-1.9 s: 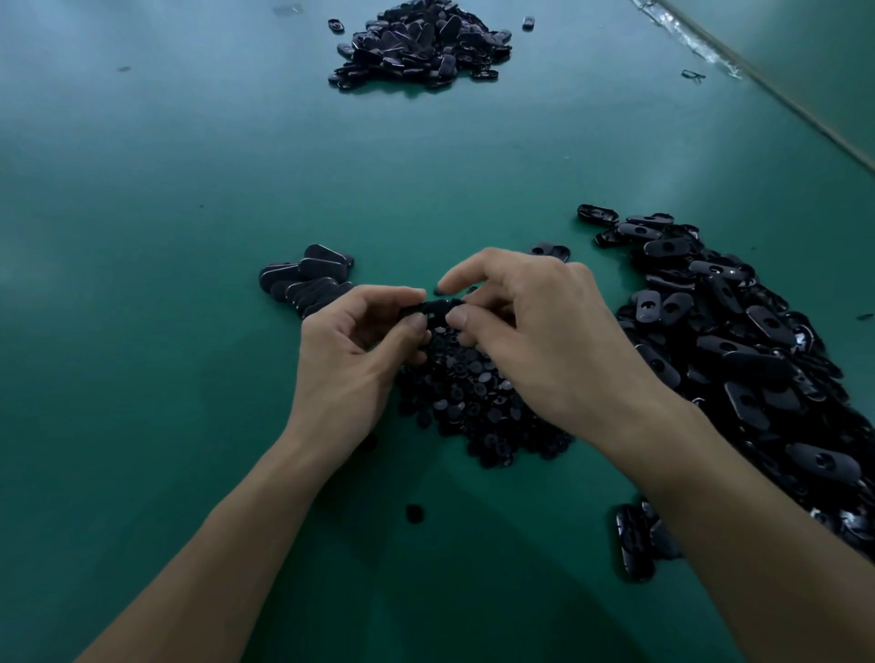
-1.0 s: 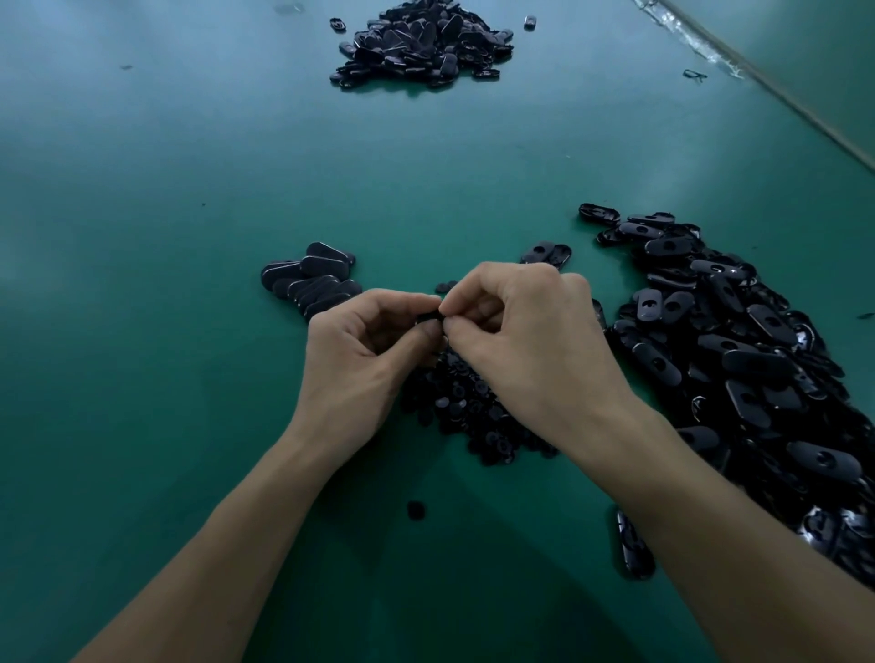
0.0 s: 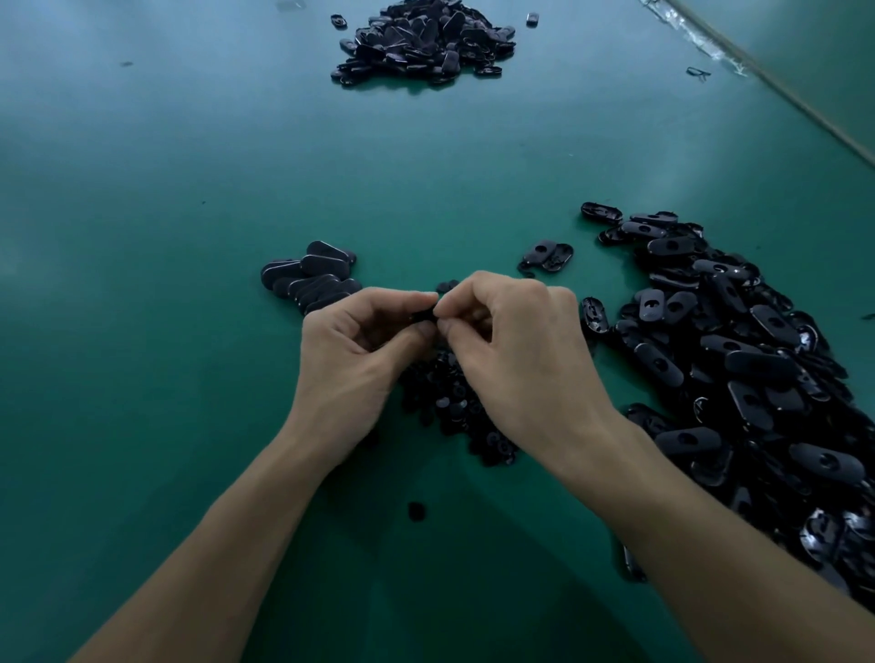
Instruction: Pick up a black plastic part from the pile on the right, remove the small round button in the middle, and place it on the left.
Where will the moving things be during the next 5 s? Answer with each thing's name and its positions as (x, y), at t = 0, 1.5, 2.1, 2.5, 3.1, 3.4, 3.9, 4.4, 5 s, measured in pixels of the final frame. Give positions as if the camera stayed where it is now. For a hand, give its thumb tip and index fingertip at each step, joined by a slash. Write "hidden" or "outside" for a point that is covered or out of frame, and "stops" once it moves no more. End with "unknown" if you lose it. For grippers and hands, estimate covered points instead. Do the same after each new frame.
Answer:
black oval plastic part: (424, 316) (440, 324) (391, 304) (353, 309) (339, 299) hidden hidden hidden hidden
left hand: (431, 329)/(435, 303) (446, 335)/(442, 318) (395, 302)/(394, 286) (359, 303)/(355, 294) (328, 303)/(350, 291) (347, 303)/(360, 296) (391, 315)/(408, 313) (394, 315)/(408, 312) (432, 308)/(427, 306)
right hand: (449, 312)/(430, 307) (457, 327)/(449, 323) (524, 276)/(510, 236) (601, 280)/(591, 265) (640, 277)/(606, 260) (606, 269)/(611, 273) (617, 275)/(625, 273) (646, 243)/(619, 231) (465, 304)/(452, 293)

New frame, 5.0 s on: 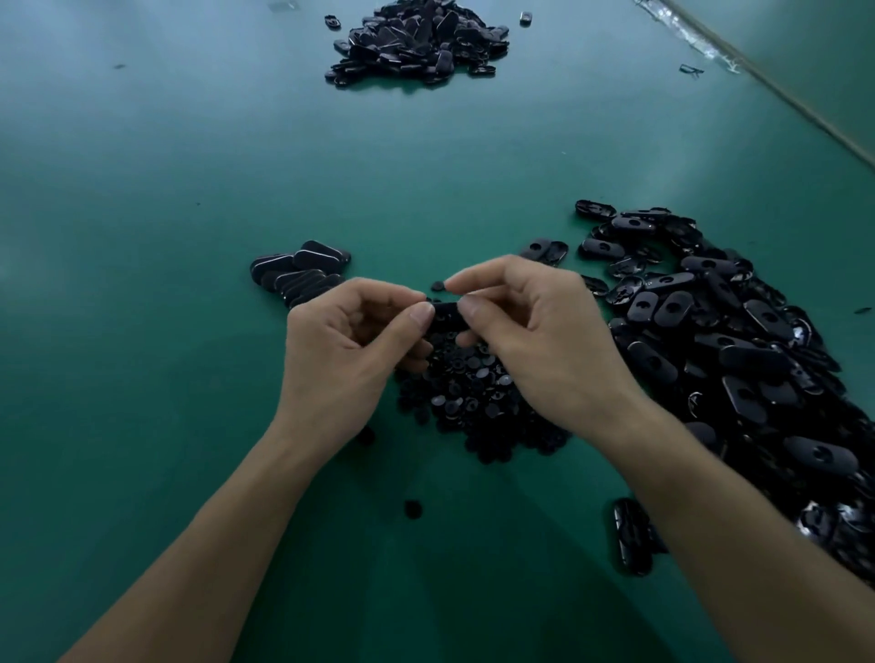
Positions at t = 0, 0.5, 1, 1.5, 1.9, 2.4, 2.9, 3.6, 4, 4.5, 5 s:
black oval plastic part: (446, 316) (435, 314) (411, 296) (414, 286) (415, 288) (418, 292) (417, 292) (417, 294) (422, 300) (421, 306) (421, 310)
left hand: (428, 307)/(423, 304) (437, 323)/(432, 301) (410, 299)/(416, 278) (406, 300)/(407, 273) (404, 300)/(407, 275) (407, 302)/(410, 279) (405, 301)/(409, 279) (406, 302)/(409, 280) (412, 309)/(416, 290) (425, 318)/(428, 297) (430, 320)/(433, 299)
right hand: (460, 302)/(447, 291) (453, 310)/(449, 308) (465, 324)/(464, 317) (490, 328)/(485, 336) (476, 332)/(479, 341) (452, 328)/(461, 319) (458, 339)/(460, 338) (486, 303)/(473, 315) (462, 296)/(447, 293) (434, 318)/(424, 317) (449, 313)/(433, 310)

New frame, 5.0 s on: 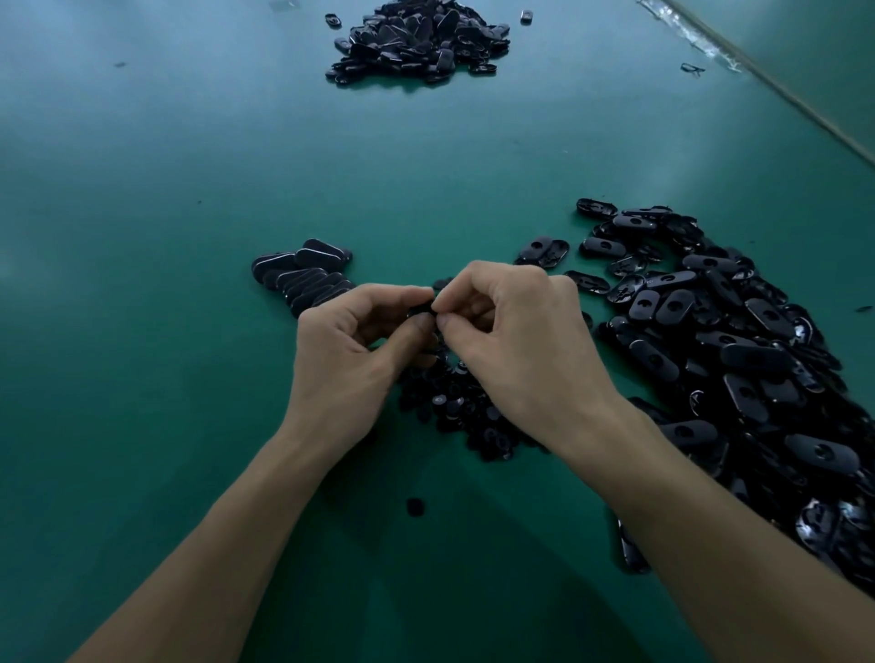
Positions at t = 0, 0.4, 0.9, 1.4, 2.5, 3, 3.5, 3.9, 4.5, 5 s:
black oval plastic part: (422, 309) (414, 301) (420, 309) (431, 316) (358, 297) (324, 305) hidden hidden hidden hidden
black oval plastic part: (588, 282) (588, 282) (588, 282) (588, 282) (588, 282) (588, 282) (575, 278) (567, 258) (429, 294) (435, 303)
left hand: (431, 319)/(435, 297) (424, 311)/(421, 297) (428, 316)/(427, 296) (441, 330)/(436, 302) (371, 281)/(368, 275) (338, 292)/(332, 281) (366, 295)/(368, 289) (414, 300)/(409, 298) (426, 300)/(432, 286) (419, 301)/(423, 282)
right hand: (451, 311)/(434, 309) (435, 309)/(415, 297) (441, 309)/(429, 299) (453, 316)/(442, 310) (558, 276)/(548, 249) (611, 278)/(600, 259) (578, 270)/(600, 269) (576, 247)/(578, 261) (442, 303)/(439, 297) (455, 292)/(447, 291)

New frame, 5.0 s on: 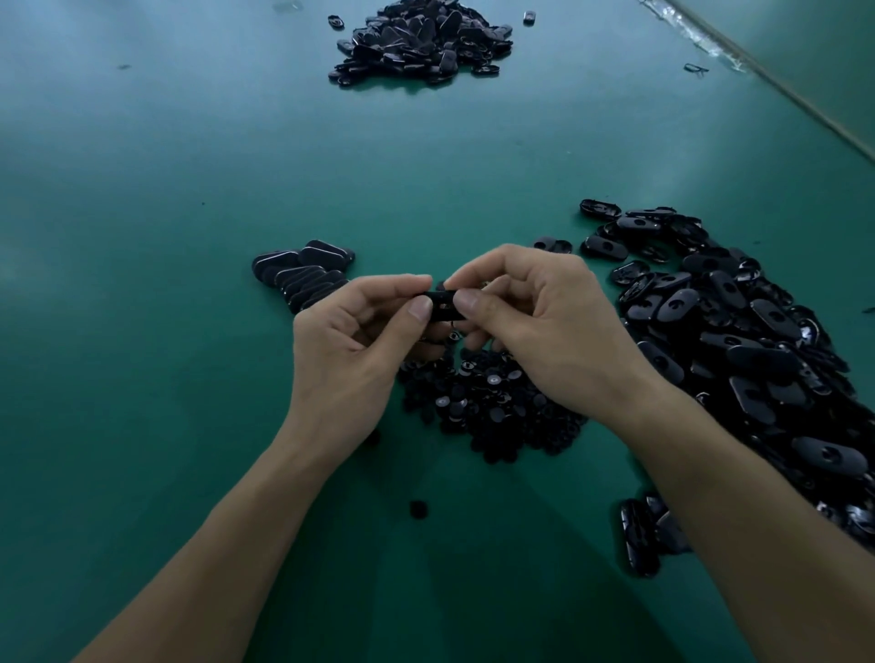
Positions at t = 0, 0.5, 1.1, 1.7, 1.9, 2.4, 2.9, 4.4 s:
black oval plastic part: (442, 305) (429, 300) (423, 303) (423, 303) (423, 303) (429, 310) (420, 306) (418, 318)
left hand: (423, 302)/(427, 284) (406, 296)/(414, 282) (411, 304)/(412, 288) (409, 303)/(411, 289) (412, 305)/(411, 290) (420, 314)/(419, 297) (426, 313)/(420, 298) (434, 320)/(426, 304)
right hand: (459, 294)/(452, 292) (474, 345)/(477, 347) (481, 314)/(478, 318) (468, 313)/(456, 306) (475, 300)/(461, 298) (459, 299)/(445, 288) (439, 302)/(425, 294) (448, 307)/(416, 298)

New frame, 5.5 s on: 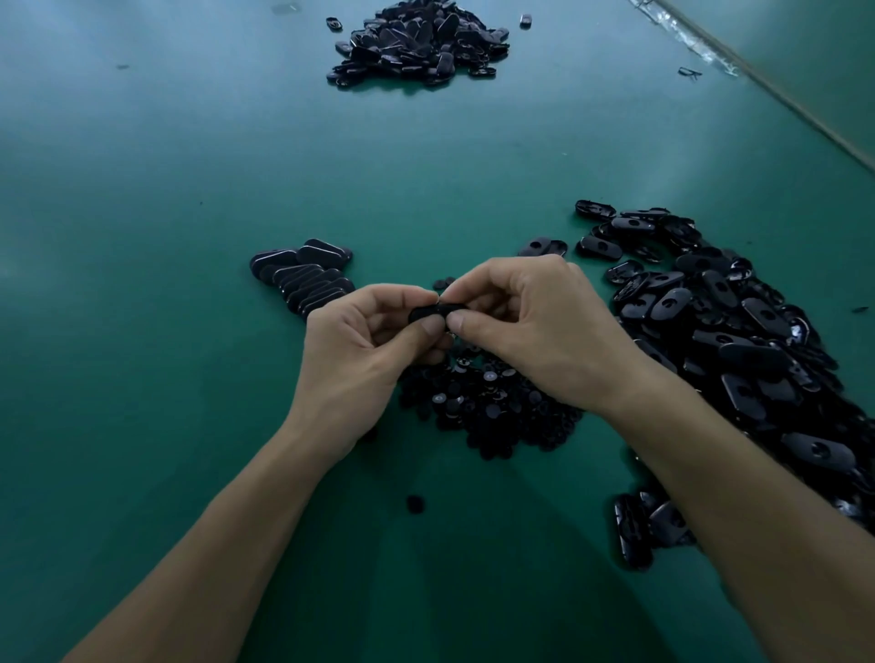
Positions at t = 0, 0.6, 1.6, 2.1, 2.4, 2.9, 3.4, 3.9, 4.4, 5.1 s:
black oval plastic part: (435, 313) (441, 318) (341, 306) (329, 302) hidden hidden hidden hidden hidden hidden
black oval plastic part: hidden hidden hidden hidden hidden (526, 271) (450, 302) (437, 305) (429, 308) (423, 306)
left hand: (438, 324)/(435, 305) (443, 330)/(436, 313) (360, 288)/(358, 270) (330, 293)/(333, 277) (371, 296)/(372, 291) (435, 305)/(428, 287) (439, 314)/(437, 301) (428, 308)/(436, 286) (415, 306)/(417, 291) (409, 305)/(411, 292)
right hand: (451, 318)/(441, 306) (459, 321)/(449, 316) (602, 277)/(598, 254) (604, 260)/(616, 256) (601, 261)/(601, 262) (532, 235)/(526, 223) (445, 309)/(455, 301) (457, 300)/(463, 299) (469, 340)/(471, 331) (480, 303)/(460, 292)

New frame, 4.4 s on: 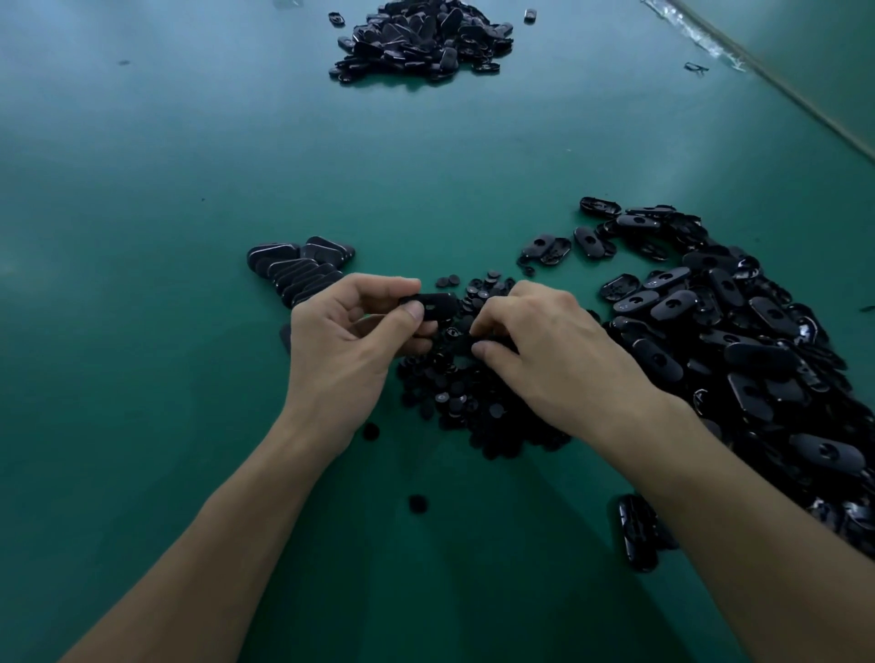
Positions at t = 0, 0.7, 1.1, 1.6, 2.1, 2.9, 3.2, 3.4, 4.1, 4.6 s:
left hand: (417, 305)/(419, 290) (410, 303)/(413, 290) (411, 305)/(413, 292) (414, 309)/(413, 294) (433, 320)/(431, 304) (434, 325)/(427, 301) (431, 323)/(427, 302) (432, 321)/(425, 297) (429, 317)/(424, 298) (433, 315)/(422, 304)
right hand: (471, 338)/(473, 330) (483, 302)/(462, 290) (477, 299)/(458, 299) (474, 299)/(466, 294) (455, 299)/(435, 289) (449, 306)/(433, 305) (442, 307)/(423, 301) (448, 300)/(430, 298) (444, 306)/(431, 305) (444, 316)/(430, 308)

